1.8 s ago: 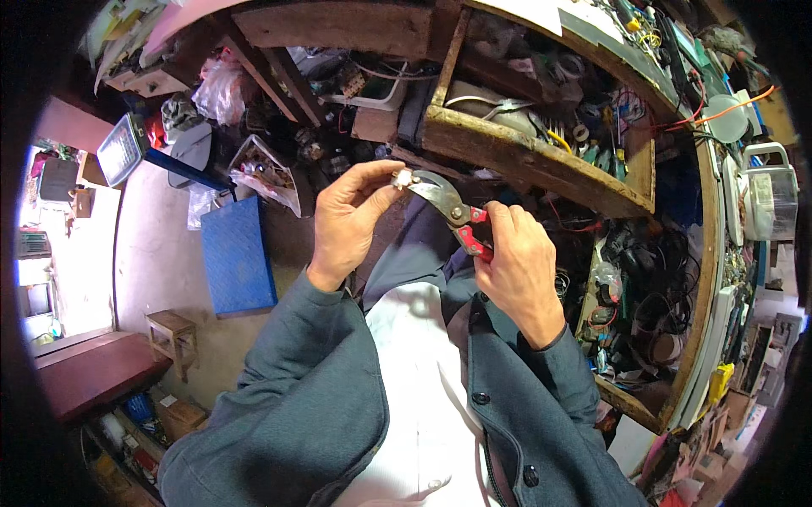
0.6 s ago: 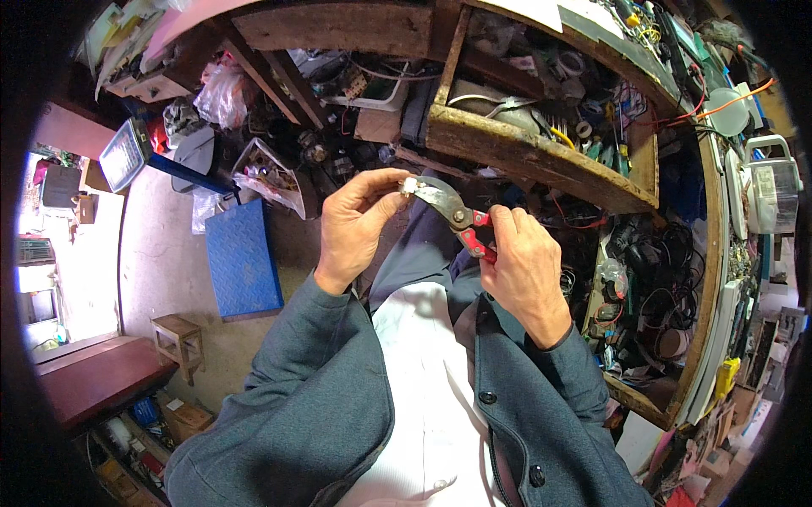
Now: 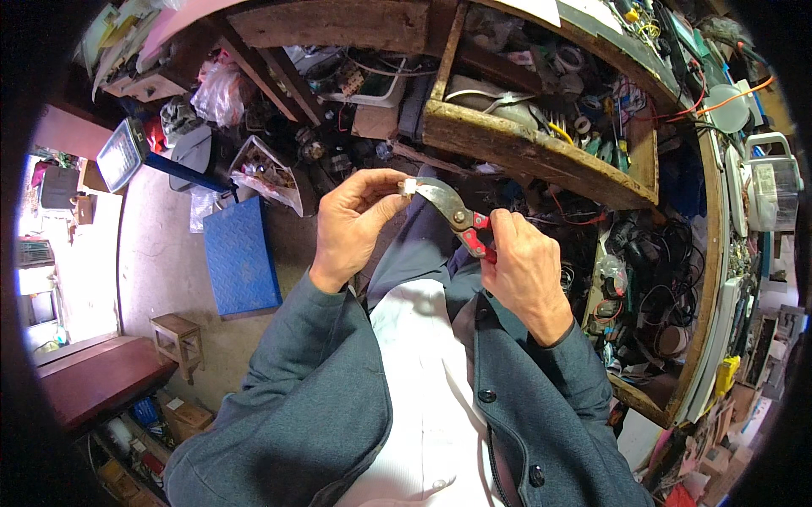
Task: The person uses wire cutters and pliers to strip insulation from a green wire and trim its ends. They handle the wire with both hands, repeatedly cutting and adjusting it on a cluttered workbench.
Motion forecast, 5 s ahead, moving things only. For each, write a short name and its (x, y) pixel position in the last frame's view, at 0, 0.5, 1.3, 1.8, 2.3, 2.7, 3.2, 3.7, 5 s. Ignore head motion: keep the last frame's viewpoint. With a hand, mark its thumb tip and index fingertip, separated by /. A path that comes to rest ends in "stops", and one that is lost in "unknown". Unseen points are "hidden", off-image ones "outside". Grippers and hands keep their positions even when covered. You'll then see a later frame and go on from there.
red-handled cutting shears: (461, 218) (460, 214) (462, 218) (459, 221) (458, 223) (458, 222) (459, 224) (447, 229) (478, 201)
small white switch part: (407, 188) (396, 175) (396, 178) (397, 181) (397, 183) (394, 179) (393, 180) (396, 181) (385, 132)
left hand: (402, 199)/(403, 177) (391, 188)/(389, 164) (392, 190)/(389, 166) (399, 192)/(393, 170) (394, 186)/(393, 173) (380, 179)/(391, 172) (383, 185)/(389, 170) (398, 195)/(387, 171) (382, 140)/(373, 122)
right hand: (495, 257)/(498, 229) (495, 252)/(494, 208) (493, 256)/(493, 212) (485, 259)/(487, 217) (485, 261)/(485, 217) (484, 260)/(485, 217) (481, 262)/(482, 219) (461, 271)/(461, 231) (491, 231)/(499, 198)

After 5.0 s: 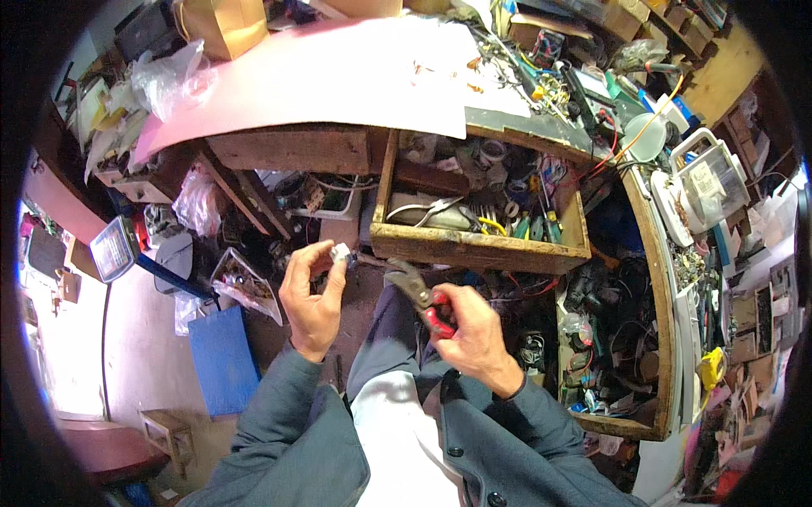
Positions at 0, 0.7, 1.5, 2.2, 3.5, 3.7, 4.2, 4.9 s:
red-handled cutting shears: (424, 298) (496, 195) stops
small white switch part: (340, 253) (387, 65) hidden hidden hidden hidden hidden hidden
thin black wire with small components: hidden (440, 62) (440, 62) (465, 104) (395, 71) (383, 67) (372, 71) (373, 76)
left hand: (338, 260)/(330, 245) (397, 74)/(388, 66) (416, 70)/(420, 63) (445, 97)/(449, 81) (380, 80)/(377, 82) (377, 79)/(373, 80) (368, 94)/(366, 56) (366, 97)/(368, 58)
right hand: (439, 321)/(440, 292) (501, 224)/(508, 190) unknown

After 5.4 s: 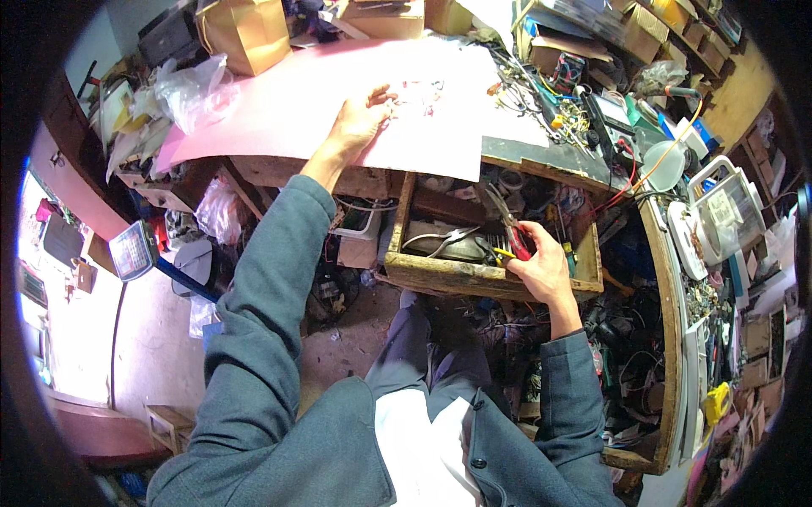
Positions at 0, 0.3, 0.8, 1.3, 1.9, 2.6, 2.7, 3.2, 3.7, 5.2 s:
red-handled cutting shears: (510, 223) (511, 224) (511, 224) (510, 224) (511, 224) (511, 224) (511, 224) (509, 223) (509, 223) (502, 251)
thin black wire with small components: (393, 103) (397, 104) (396, 102) (395, 113) (394, 113) (394, 115) (395, 115) (398, 115) (408, 112) (412, 109)
left hand: (391, 114)/(389, 87) (394, 120)/(392, 88) (397, 118)/(395, 88) (391, 112)/(399, 94) (391, 113)/(395, 94) (392, 109)/(396, 96) (393, 107)/(396, 97) (400, 115)/(403, 100) (411, 108)/(409, 105) (408, 100)/(412, 98)
right hand: (512, 260)/(520, 226) (513, 260)/(520, 226) (512, 260)/(520, 225) (512, 260)/(519, 227) (512, 260)/(520, 227) (512, 260)/(521, 226) (512, 260)/(521, 226) (512, 261)/(520, 226) (510, 260)/(519, 226) (438, 102)/(443, 83)

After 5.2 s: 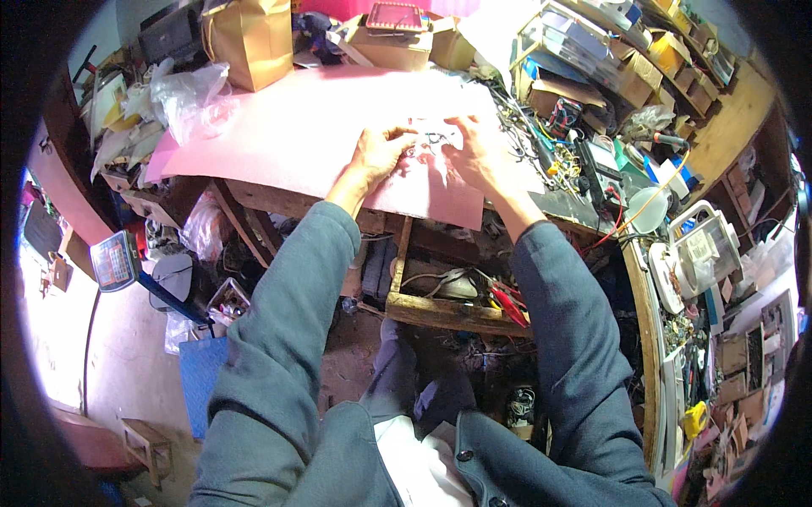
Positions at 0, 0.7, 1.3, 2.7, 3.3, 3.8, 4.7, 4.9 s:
green wire with white connector: (434, 137) (427, 138) (428, 135) (413, 145) (416, 144) (419, 144) (408, 132) (409, 132)
thin black wire with small components: (419, 147) (432, 155) (434, 151) (433, 156) (439, 154) (462, 179) (454, 178) (432, 178)
left hand: (417, 138)/(420, 136) (420, 143)/(421, 136) (421, 144)/(424, 134) (412, 148)/(420, 147) (409, 138)/(417, 138) (420, 141)/(427, 145) (407, 123)/(415, 130) (420, 140)/(423, 131)
right hand: (446, 143)/(452, 124) (433, 143)/(433, 151) (441, 144)/(447, 130) (428, 144)/(423, 138) (469, 150)/(459, 149) (436, 140)/(440, 133) (456, 148)/(444, 148) (433, 150)/(423, 145)

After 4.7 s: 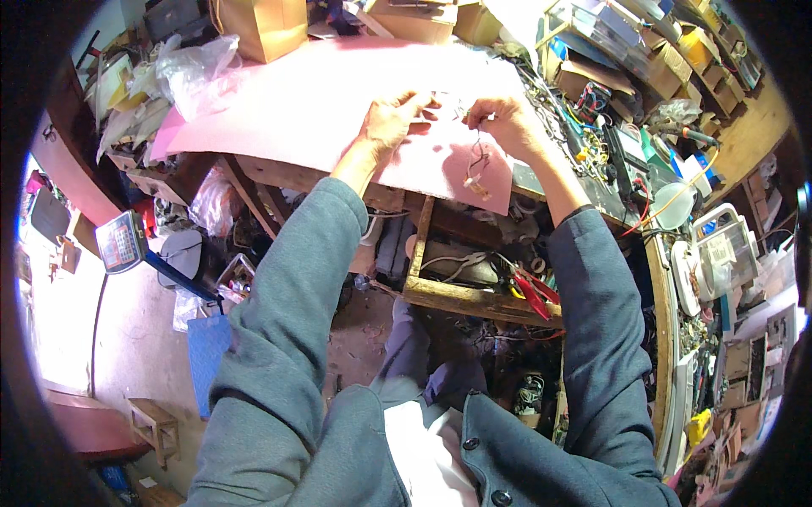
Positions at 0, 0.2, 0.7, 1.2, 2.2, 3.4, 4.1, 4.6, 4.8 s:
green wire with white connector: (431, 106) (432, 107) (426, 104) (435, 105) (437, 96) (445, 297) (404, 323) (407, 341) (412, 340)
thin black wire with small components: (478, 157) (456, 156) (442, 135) (482, 128) (526, 104) hidden hidden hidden hidden
left hand: (431, 97)/(439, 105) (444, 116)/(447, 107) (423, 96)/(426, 96) (442, 117)/(444, 108) (416, 94)/(421, 87) (380, 261)/(389, 251) (346, 279)/(355, 265) (400, 326)/(399, 301) (409, 333)/(408, 312)
right hand: (482, 126)/(469, 125) (458, 127)/(447, 121) (459, 120)/(460, 112) (484, 84)/(472, 87) (548, 107)/(537, 105) (478, 316)/(470, 304) (459, 331)/(457, 331) (444, 337)/(443, 329) (431, 340)/(435, 322)

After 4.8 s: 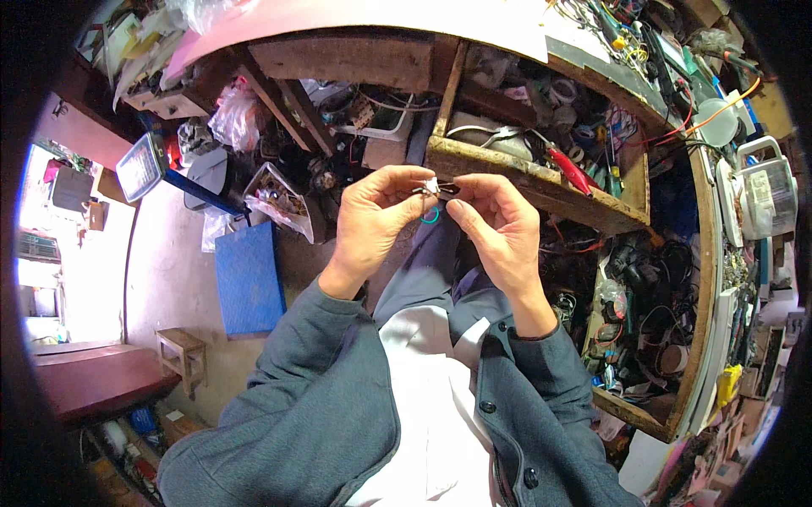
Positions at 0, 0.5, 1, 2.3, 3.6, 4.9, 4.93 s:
red-handled cutting shears: (558, 158) (558, 158) (558, 158) (558, 158) (588, 120) (499, 194) (499, 194)
green wire with white connector: (431, 207) (435, 210) (450, 215) (457, 207) (404, 157) (399, 107) (399, 108)
left hand: (428, 199)/(428, 175) (434, 209)/(434, 187) (443, 226)/(447, 199) (450, 217)/(450, 198) (401, 166)/(403, 153) (458, 136)/(464, 122) (458, 137)/(465, 124)
right hand: (453, 205)/(459, 186) (451, 209)/(454, 199) (464, 202)/(457, 198) (475, 208)/(470, 203) (603, 140)/(608, 133) (483, 223)/(479, 202) (482, 223)/(479, 203)

